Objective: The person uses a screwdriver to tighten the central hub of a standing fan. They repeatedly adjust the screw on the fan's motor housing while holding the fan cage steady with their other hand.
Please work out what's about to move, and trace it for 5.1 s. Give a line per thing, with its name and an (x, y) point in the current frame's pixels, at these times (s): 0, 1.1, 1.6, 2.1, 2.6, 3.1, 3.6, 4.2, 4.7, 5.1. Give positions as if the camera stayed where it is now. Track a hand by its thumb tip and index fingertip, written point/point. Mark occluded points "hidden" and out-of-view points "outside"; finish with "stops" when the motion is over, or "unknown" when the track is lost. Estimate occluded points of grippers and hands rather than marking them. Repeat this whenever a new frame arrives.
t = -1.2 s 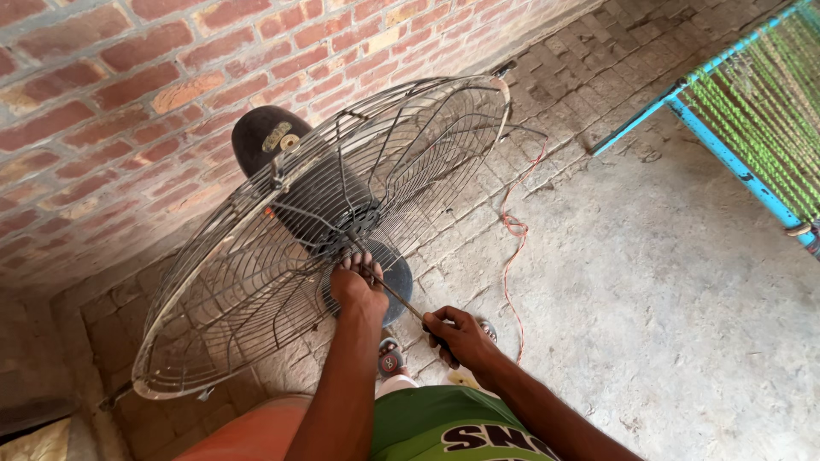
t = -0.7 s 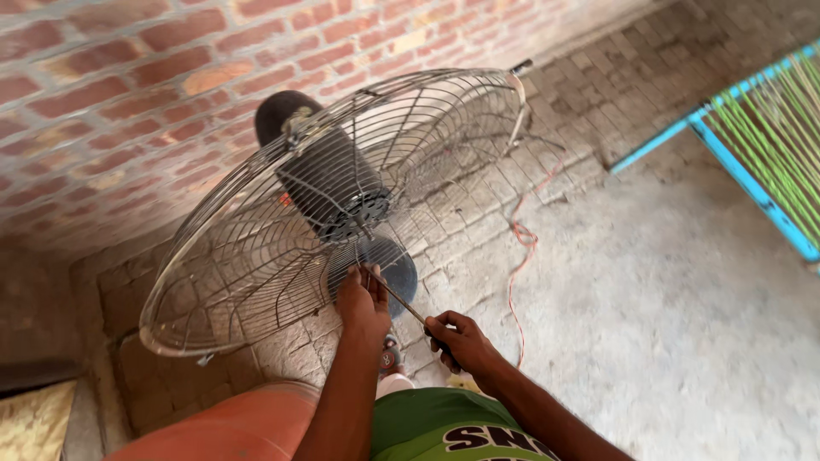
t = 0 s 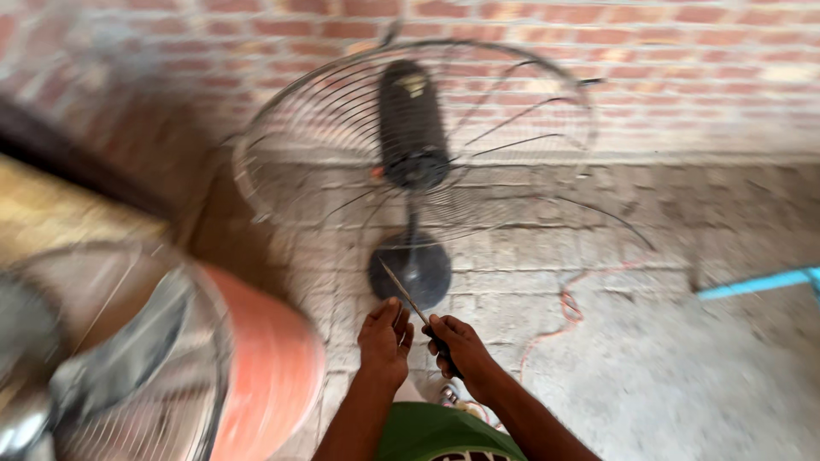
black-handled screwdriver: (423, 318) (310, 401) (299, 417) (298, 414) (287, 410) (241, 439) outside outside hidden hidden
small metal screw: hidden outside (213, 460) (227, 448) (226, 445) hidden hidden hidden hidden hidden
left hand: (394, 304)/(390, 304) outside/(204, 456) outside/(215, 456) (234, 458)/(224, 451) (226, 460)/(215, 449) (227, 440)/(247, 444) outside outside outside (211, 394)/(216, 387)
right hand: (434, 315)/(428, 336) (320, 397)/(326, 415) (299, 411)/(299, 424) (302, 408)/(300, 418) (297, 420)/(301, 428) outside/(265, 456) outside outside outside (301, 407)/(290, 401)

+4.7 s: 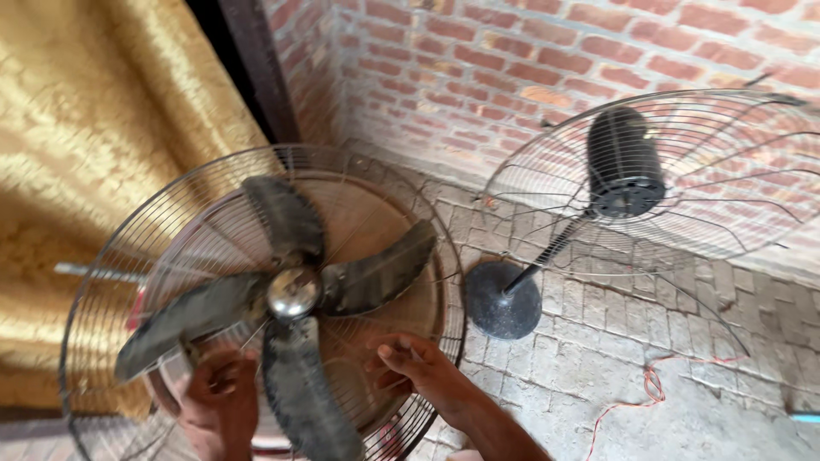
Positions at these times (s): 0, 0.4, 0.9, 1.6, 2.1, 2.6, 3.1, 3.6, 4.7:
rear wire fan cage with black center plate: (641, 186) (641, 186) (641, 186) (641, 186) (604, 162) (598, 163) (618, 194) (677, 203) (593, 178)
left hand: (249, 353)/(234, 356) (410, 286)/(404, 286) (547, 267)/(539, 272) (580, 190)/(549, 186) (593, 130)/(524, 139) (585, 138)/(522, 134) (599, 168)/(536, 148) (659, 189)/(585, 156) (552, 203)/(506, 159)
right hand: (385, 346)/(373, 348) (490, 318)/(466, 316) (649, 273)/(614, 270) (739, 223)/(700, 222) (705, 167)/(682, 186) (667, 154)/(670, 177) (686, 191)/(683, 204) (742, 215)/(741, 237) (661, 194)/(689, 191)

